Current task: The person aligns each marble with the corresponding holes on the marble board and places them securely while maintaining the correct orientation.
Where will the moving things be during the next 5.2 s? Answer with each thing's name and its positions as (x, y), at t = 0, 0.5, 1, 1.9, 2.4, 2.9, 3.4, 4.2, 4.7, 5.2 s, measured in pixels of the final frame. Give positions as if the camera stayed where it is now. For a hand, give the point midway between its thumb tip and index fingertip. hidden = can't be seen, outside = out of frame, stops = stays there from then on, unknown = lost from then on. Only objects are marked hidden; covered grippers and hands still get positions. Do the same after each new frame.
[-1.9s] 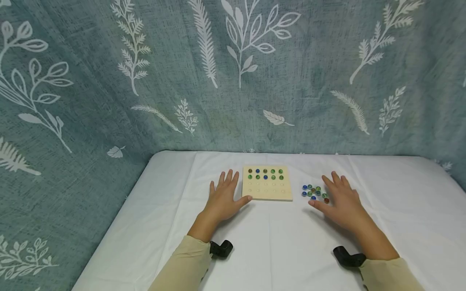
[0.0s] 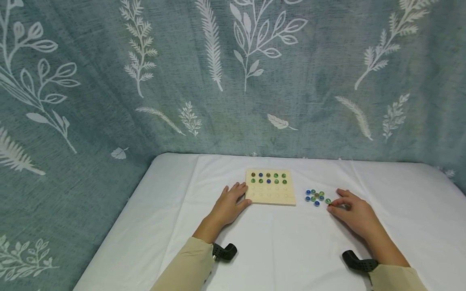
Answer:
red glass marble: (330, 205) (313, 193) (268, 183) (254, 186) stops
right hand: (330, 203) (315, 189) (273, 181) (258, 184) (257, 186) (258, 184) (270, 176) (311, 183) (308, 188) (307, 188)

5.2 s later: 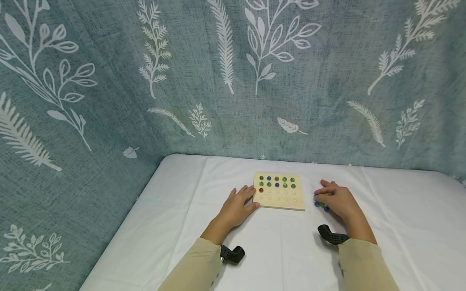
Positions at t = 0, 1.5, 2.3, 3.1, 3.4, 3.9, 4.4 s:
blue glass marble: (316, 196) hidden (263, 193) stops
right hand: (316, 193) (309, 180) (266, 190) stops

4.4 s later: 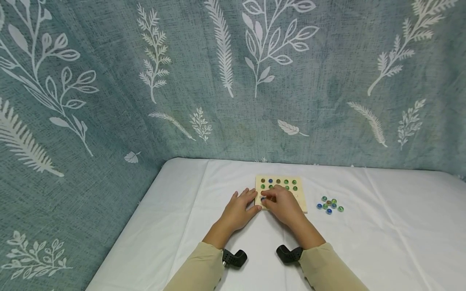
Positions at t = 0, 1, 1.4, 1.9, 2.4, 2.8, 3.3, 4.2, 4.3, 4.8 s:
right hand: (265, 195) (298, 176) (313, 173) (328, 178) (327, 187) (326, 191) stops

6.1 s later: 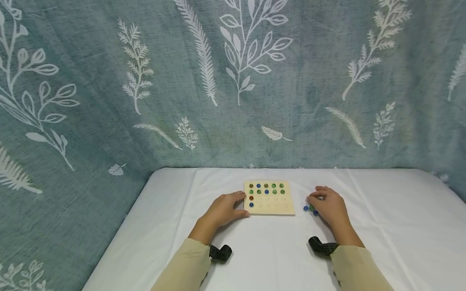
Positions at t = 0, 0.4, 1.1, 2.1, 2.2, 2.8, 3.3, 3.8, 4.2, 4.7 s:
right hand: (311, 194) (311, 194) (307, 188) (262, 194) (262, 195) (261, 195) (270, 190) (295, 189) (309, 192) (305, 199)

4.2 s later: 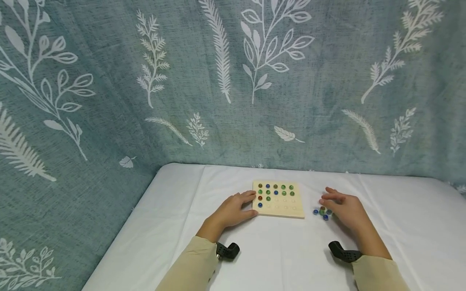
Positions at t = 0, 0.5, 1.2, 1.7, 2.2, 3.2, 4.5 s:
blue glass marble: (315, 212) (315, 212) (316, 212) (316, 212) (316, 211) (296, 198) (269, 203)
right hand: (320, 196) (316, 202) (315, 210) (315, 210) (315, 210) (297, 196) (271, 201)

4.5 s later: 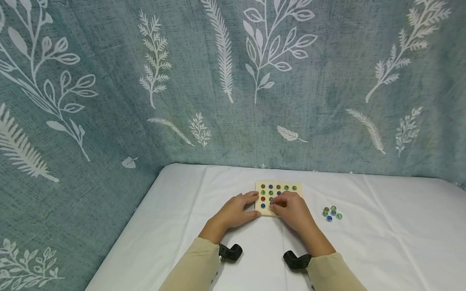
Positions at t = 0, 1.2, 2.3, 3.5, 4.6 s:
right hand: (274, 202) (274, 202) (326, 192) (324, 205) (322, 199)

